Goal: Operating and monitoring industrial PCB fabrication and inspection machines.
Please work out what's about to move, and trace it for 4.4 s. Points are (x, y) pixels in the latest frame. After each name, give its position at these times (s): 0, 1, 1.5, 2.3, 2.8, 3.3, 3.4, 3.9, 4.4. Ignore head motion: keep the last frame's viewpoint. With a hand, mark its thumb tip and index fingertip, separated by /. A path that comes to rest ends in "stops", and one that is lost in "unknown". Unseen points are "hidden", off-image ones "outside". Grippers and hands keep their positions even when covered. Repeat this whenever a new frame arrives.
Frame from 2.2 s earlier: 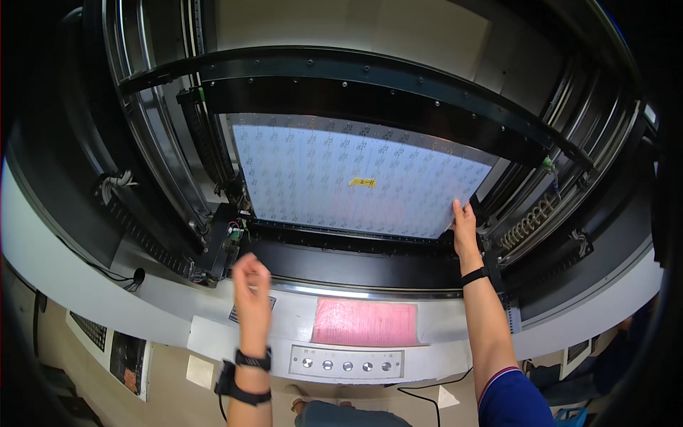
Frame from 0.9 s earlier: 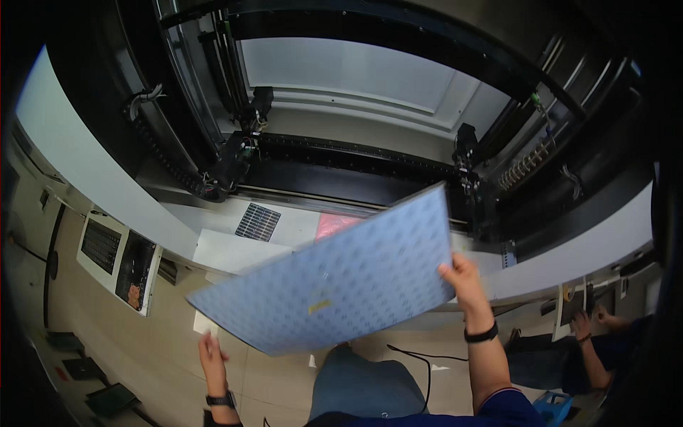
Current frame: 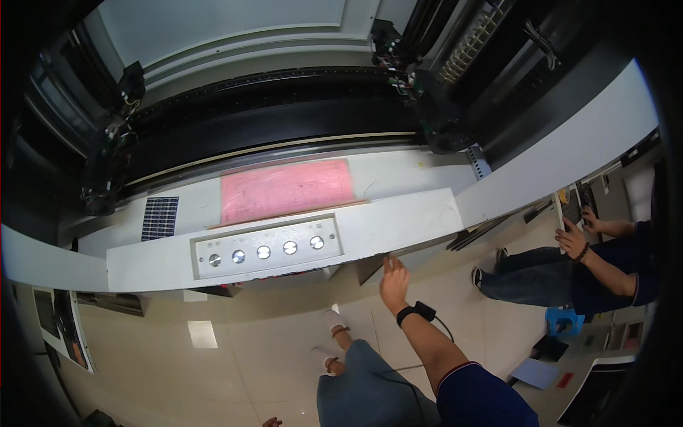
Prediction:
light blue patterned PCB panel: (400, 258) (387, 329) (333, 400) outside outside outside outside outside outside
left hand: (274, 424)/(275, 419) (280, 400)/(276, 395) (216, 418)/(216, 401) unknown
right hand: (385, 273)/(382, 259) (431, 317)/(431, 315) (489, 305)/(468, 305) outside outside/(276, 424) (316, 384)/(306, 381) (314, 383)/(303, 379) (300, 398)/(280, 390) outside/(238, 426)

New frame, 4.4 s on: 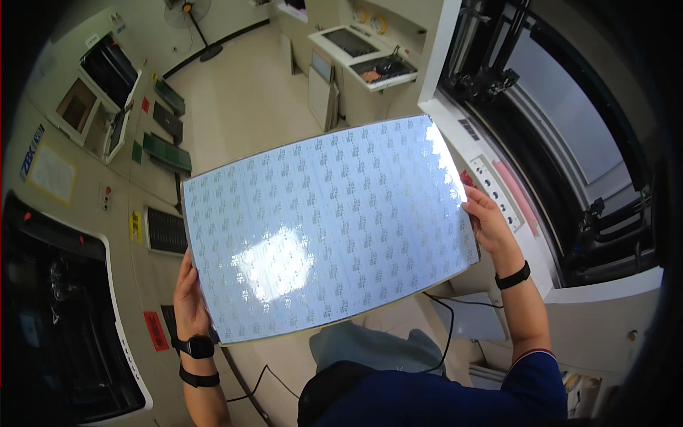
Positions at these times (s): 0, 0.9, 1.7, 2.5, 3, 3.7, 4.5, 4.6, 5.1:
light blue patterned PCB panel: (329, 227) (515, 147) (565, 129) (562, 130) (561, 137) stops
left hand: (196, 271)/(195, 246) (423, 92)/(420, 93) (518, 80)/(518, 85) (516, 81)/(516, 87) (509, 143)/(510, 145) (482, 246)/(496, 234) stops
right hand: (463, 204)/(454, 188) (561, 228)/(562, 233) (600, 191)/(596, 197) (597, 188)/(592, 195) stops

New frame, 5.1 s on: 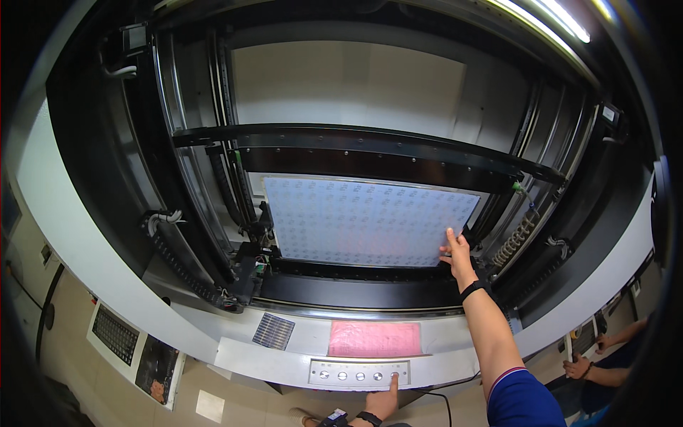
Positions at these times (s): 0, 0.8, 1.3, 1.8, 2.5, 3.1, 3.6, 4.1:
left hand: (392, 393)/(393, 373) (399, 397)/(393, 371) (276, 222)/(281, 228) (272, 229)/(278, 239) (279, 213)/(284, 221) (276, 215)/(281, 222) (272, 217)/(277, 225) (279, 242)/(274, 235)
right hand: (449, 229)/(446, 234) (449, 228)/(447, 232) (458, 230)/(451, 234) (461, 236)/(451, 245) (461, 222)/(453, 227) (457, 224)/(448, 229) (450, 233)/(448, 235) (443, 239)/(442, 241)

